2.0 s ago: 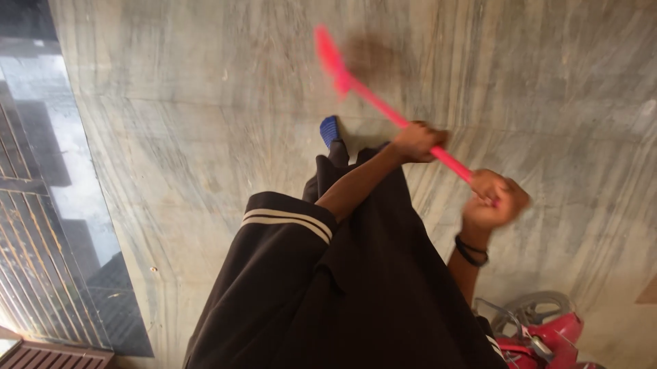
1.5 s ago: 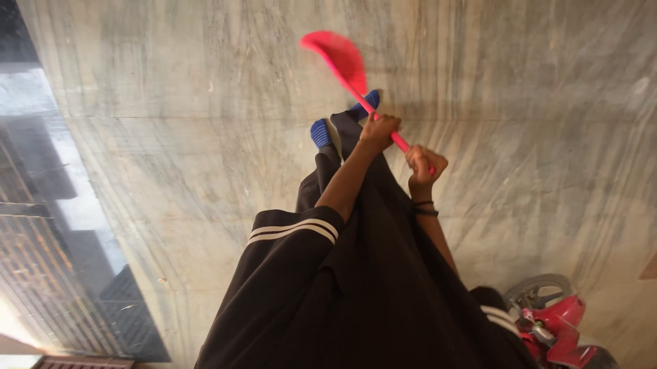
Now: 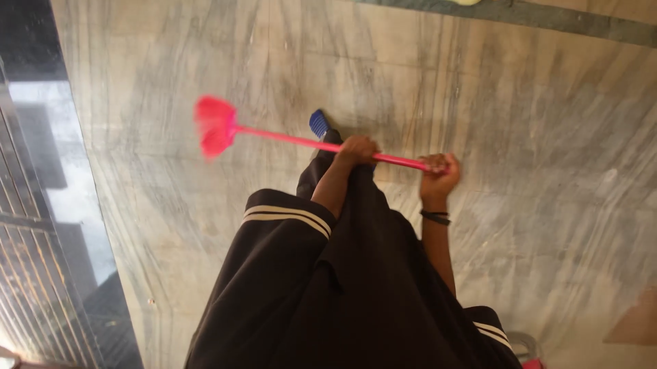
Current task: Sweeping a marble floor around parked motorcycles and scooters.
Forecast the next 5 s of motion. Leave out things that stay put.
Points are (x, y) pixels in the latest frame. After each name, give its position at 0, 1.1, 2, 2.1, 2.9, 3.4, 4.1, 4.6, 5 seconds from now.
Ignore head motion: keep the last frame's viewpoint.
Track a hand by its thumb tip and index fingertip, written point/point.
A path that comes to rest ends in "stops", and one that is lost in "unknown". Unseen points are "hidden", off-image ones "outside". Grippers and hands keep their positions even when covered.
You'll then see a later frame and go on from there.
pink long-handled broom: (303, 141) (253, 45) outside outside outside outside outside outside outside
left hand: (378, 161)/(376, 154) (336, 61)/(328, 43) outside outside outside outside outside outside outside
right hand: (451, 153)/(445, 169) (415, 25)/(411, 51) outside outside outside outside outside outside outside

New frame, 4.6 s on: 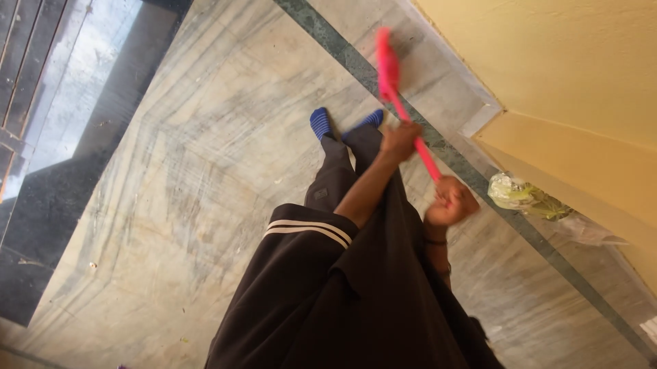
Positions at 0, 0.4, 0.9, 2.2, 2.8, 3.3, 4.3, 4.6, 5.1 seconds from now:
pink long-handled broom: (401, 113) (305, 97) (493, 88) outside outside outside outside outside outside
left hand: (417, 135)/(416, 127) (344, 109)/(338, 102) (491, 155)/(484, 145) (376, 33)/(374, 25) outside outside outside outside outside
right hand: (454, 188)/(447, 194) (435, 131)/(434, 145) (518, 150)/(500, 166) (398, 0)/(397, 20) outside outside outside unknown

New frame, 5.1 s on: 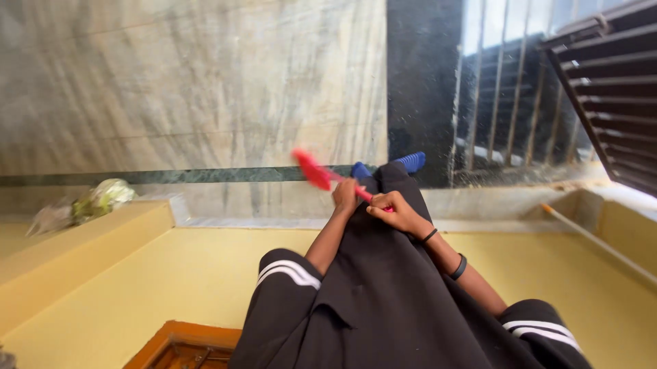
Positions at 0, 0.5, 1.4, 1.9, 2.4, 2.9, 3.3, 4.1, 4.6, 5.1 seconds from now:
pink long-handled broom: (335, 177) (397, 152) (392, 69) (283, 42) (258, 77) (171, 11) (94, 22) outside outside outside
left hand: (366, 185)/(357, 186) (431, 168)/(421, 166) (427, 99)/(423, 101) (347, 60)/(341, 74) (310, 97)/(311, 103) (264, 35)/(261, 35) (174, 23)/(167, 29) outside outside outside
right hand: (372, 208)/(388, 212) (379, 233)/(387, 246) (393, 130)/(406, 140) (360, 19)/(385, 52) (248, 112)/(265, 118) (40, 0)/(103, 31) outside outside outside outside

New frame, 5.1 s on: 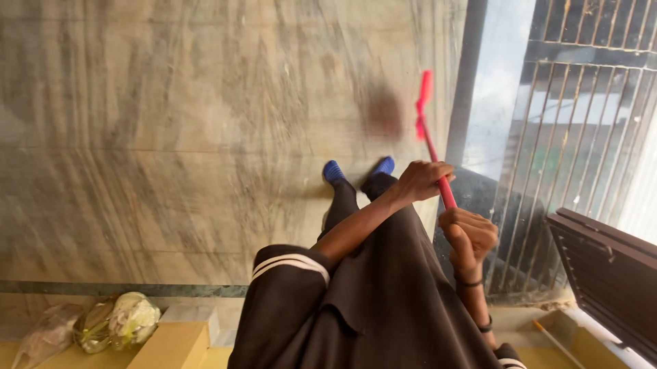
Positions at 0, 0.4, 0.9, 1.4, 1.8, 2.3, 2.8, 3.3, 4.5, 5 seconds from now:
pink long-handled broom: (431, 150) (306, 148) (447, 93) (388, 11) (340, 12) outside (240, 9) outside outside outside
left hand: (452, 177)/(441, 177) (344, 150)/(340, 155) (450, 137)/(445, 137) (417, 63)/(404, 70) (365, 66)/(362, 62) outside (294, 39)/(281, 43) outside outside outside
right hand: (454, 217)/(454, 231) (396, 154)/(403, 172) (482, 137)/(484, 156) (545, 15)/(533, 63) (378, 35)/(386, 59) outside outside outside outside outside

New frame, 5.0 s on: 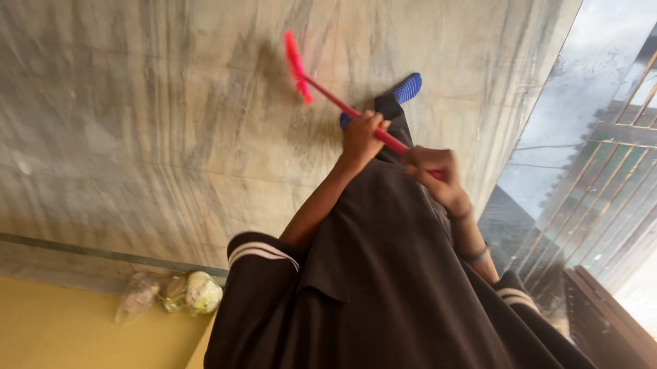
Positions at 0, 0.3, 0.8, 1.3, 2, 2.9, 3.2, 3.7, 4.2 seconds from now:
pink long-handled broom: (339, 103) (410, 58) outside outside outside outside outside outside outside
left hand: (388, 121)/(379, 126) (436, 109)/(437, 101) (576, 85)/(554, 82) outside outside (530, 47)/(535, 47) outside outside outside
right hand: (410, 168)/(423, 174) (468, 124)/(468, 131) outside outside outside (641, 23)/(633, 28) outside outside outside

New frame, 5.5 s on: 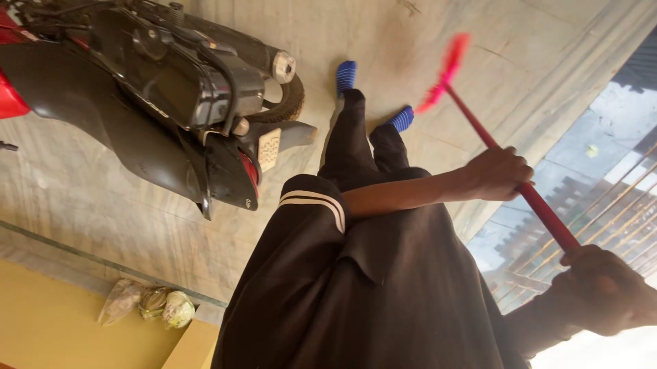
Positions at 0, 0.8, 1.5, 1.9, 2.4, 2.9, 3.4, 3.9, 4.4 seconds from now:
pink long-handled broom: (480, 130) (379, 36) outside outside outside outside outside outside outside
left hand: (524, 186)/(511, 181) (417, 93)/(417, 90) outside (528, 53)/(536, 49) outside outside outside outside outside
right hand: (561, 263)/(563, 266) (416, 102)/(407, 103) outside/(472, 13) (608, 31)/(598, 39) outside outside outside outside outside

